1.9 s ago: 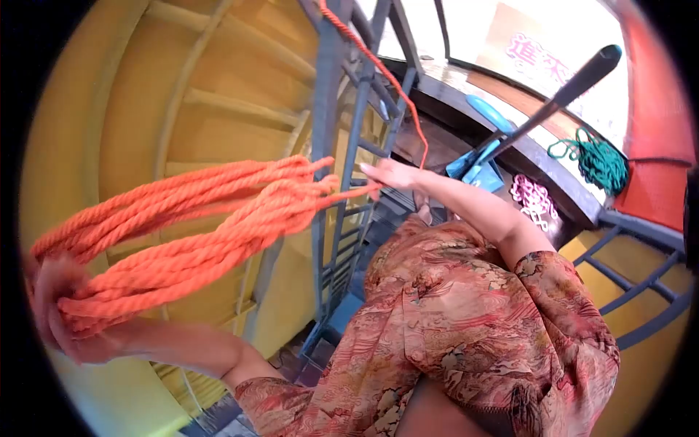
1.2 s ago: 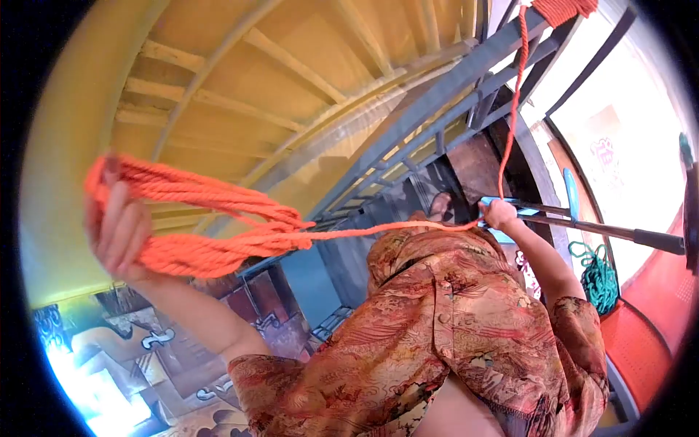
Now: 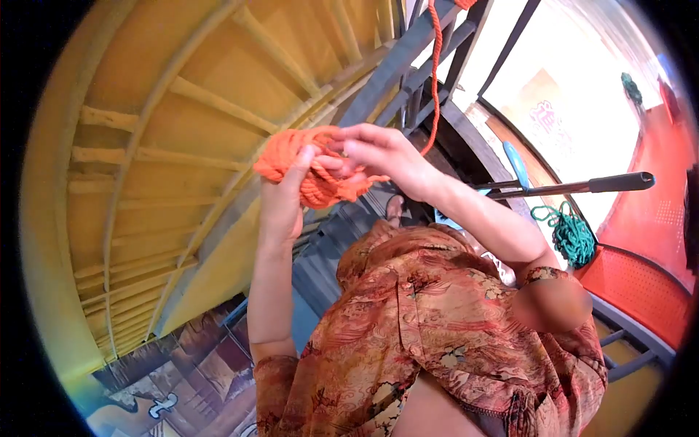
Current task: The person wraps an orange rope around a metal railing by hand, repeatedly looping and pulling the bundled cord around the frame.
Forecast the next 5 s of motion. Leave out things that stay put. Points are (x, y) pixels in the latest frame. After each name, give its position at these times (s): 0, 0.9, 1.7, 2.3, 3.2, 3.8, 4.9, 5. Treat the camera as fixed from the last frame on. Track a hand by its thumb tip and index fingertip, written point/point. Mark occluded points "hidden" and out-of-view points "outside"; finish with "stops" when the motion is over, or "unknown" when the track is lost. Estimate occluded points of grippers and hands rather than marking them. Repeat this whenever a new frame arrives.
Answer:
orange rope bundle: (311, 166) (229, 227) (176, 204) (214, 75) (326, 83) (423, 2) hidden hidden
left hand: (309, 150)/(317, 146) (108, 246)/(111, 197) (107, 164)/(110, 140) (217, 70)/(228, 55) (352, 86)/(343, 83) (447, 10)/(447, 12) (476, 6)/(479, 13) (478, 7)/(481, 13)
right hand: (351, 146)/(336, 145) (439, 167)/(443, 157) (325, 123)/(319, 113) outside (184, 58)/(197, 26) (315, 57)/(311, 24) (463, 5)/(458, 10) (461, 7)/(457, 9)

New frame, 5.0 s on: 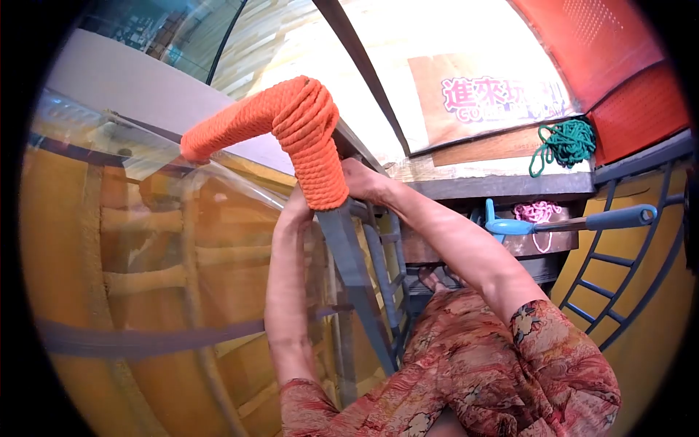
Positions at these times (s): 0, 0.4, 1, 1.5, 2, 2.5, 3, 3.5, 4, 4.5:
orange rope bundle: hidden (391, 198) outside (309, 269) (334, 230) (341, 230) (318, 314) (202, 398) (299, 241) (327, 233)
left hand: (327, 172)/(334, 165) (312, 176)/(320, 173) (240, 202)/(254, 193) (263, 239)/(274, 208) (295, 177)/(294, 176) (292, 190)/(289, 170) (257, 192)/(268, 175) (202, 236)/(222, 187) (264, 209)/(270, 192) (269, 189)/(272, 191)
right hand: (320, 186)/(320, 181) (422, 175)/(433, 200) outside (253, 236)/(271, 238) (324, 151)/(317, 163) (325, 152)/(316, 152) (336, 364)/(294, 279) (179, 376)/(175, 340) (256, 206)/(269, 196) (478, 265)/(493, 252)

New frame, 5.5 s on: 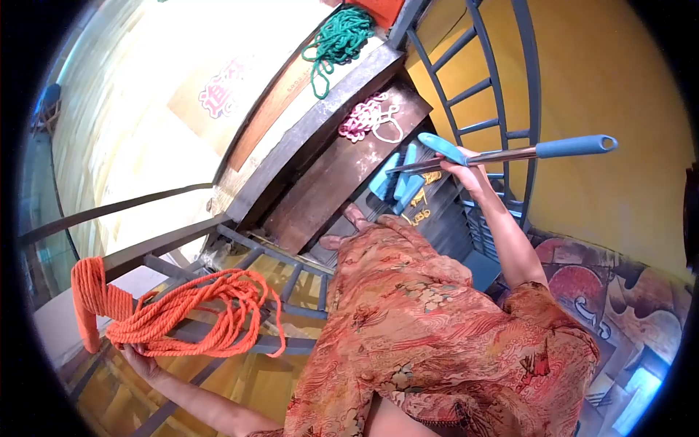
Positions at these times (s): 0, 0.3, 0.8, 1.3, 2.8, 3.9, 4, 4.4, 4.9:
orange rope bundle: (197, 315) (200, 318) (202, 320) (203, 327) (175, 338) outside hidden (165, 293) (198, 247)
blue broom and dustpan set: (415, 172) (426, 167) (427, 147) (425, 147) hidden hidden hidden hidden (310, 142)
left hand: (121, 335)/(118, 328) (125, 338)/(120, 326) (128, 334)/(127, 321) (129, 341)/(130, 326) (150, 323)/(150, 316) (131, 347)/(132, 334) (123, 352)/(122, 339) (135, 336)/(140, 325) (145, 321)/(153, 314)
right hand: (442, 161)/(443, 156) (449, 142)/(450, 137) (459, 132)/(459, 126) (462, 134)/(465, 131) (136, 301)/(137, 309) (167, 72)/(176, 62) (125, 191)/(133, 189) (175, 288)/(167, 267) (193, 282)/(194, 278)

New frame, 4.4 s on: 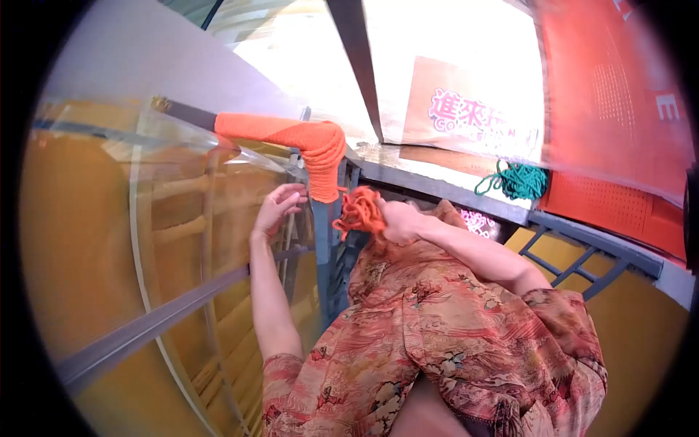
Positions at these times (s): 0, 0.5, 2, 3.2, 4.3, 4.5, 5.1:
orange rope bundle: (363, 213) (370, 191) (315, 219) (330, 211) (452, 213) (431, 198) (312, 224)
left hand: (298, 194)/(302, 187) (305, 187)/(304, 184) (294, 214)/(298, 182) (279, 180)/(281, 173) (290, 176)/(293, 186) (287, 189)/(291, 198) (288, 212)/(303, 197)
right hand: (383, 228)/(380, 206) (342, 199)/(342, 195) (288, 205)/(287, 192) (362, 165)/(354, 169) (464, 237)/(475, 233) (465, 239)/(474, 235) (287, 208)/(281, 204)

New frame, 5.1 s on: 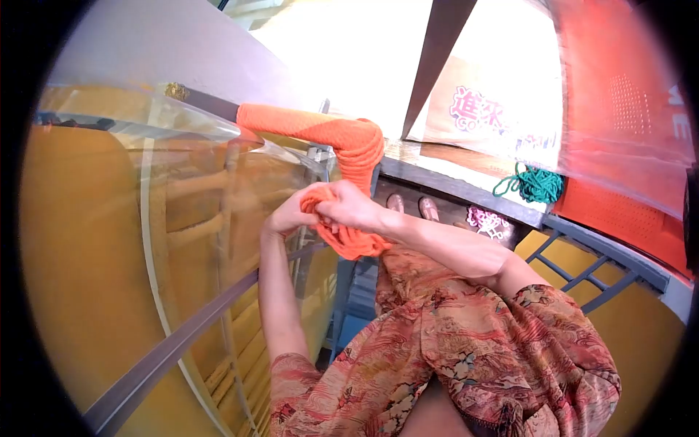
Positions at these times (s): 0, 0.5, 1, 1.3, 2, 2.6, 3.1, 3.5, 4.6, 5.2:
orange rope bundle: (347, 229) (337, 220) (337, 222) (335, 225) (346, 214) (434, 204) (515, 262) (446, 217) (427, 215) (354, 236)
left hand: (322, 217)/(336, 200) (314, 218)/(322, 213) (312, 215)/(318, 211) (304, 214)/(308, 210) (335, 173)/(331, 177) (290, 197)/(292, 187) (338, 204)/(338, 196) (320, 196)/(318, 188) (318, 224)/(340, 196) (328, 264)/(330, 254)
right hand: (320, 212)/(313, 207) (347, 180)/(351, 179) (384, 187)/(392, 183) (505, 229)/(505, 232) (333, 151)/(324, 155) (491, 237)/(493, 239) (476, 247)/(481, 243) (478, 245)/(482, 242) (429, 254)/(432, 250) (385, 198)/(379, 187)

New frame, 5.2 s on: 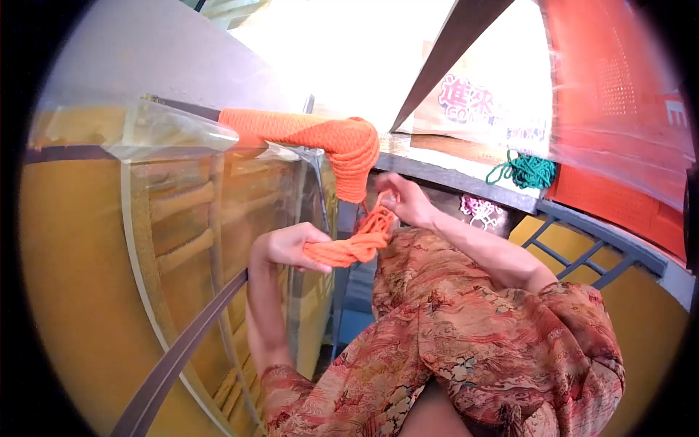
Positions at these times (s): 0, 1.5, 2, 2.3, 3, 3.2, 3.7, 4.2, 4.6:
orange rope bundle: (352, 243) (333, 224) (348, 222) (452, 208) (531, 234) (522, 208) (486, 224) (431, 285) outside
left hand: (327, 275)/(329, 264) (312, 192)/(311, 185) (320, 185)/(312, 155) (301, 179)/(305, 171) (330, 193)/(323, 189) (348, 214)/(333, 208) (484, 220)/(499, 195) (481, 330)/(475, 323) outside
right hand: (380, 200)/(374, 188) (352, 172)/(342, 166) (354, 165)/(344, 160) (502, 242)/(509, 240) (530, 238)/(528, 238) (534, 233)/(531, 235) (499, 217)/(469, 208) (439, 189)/(426, 200) (372, 248)/(374, 262)

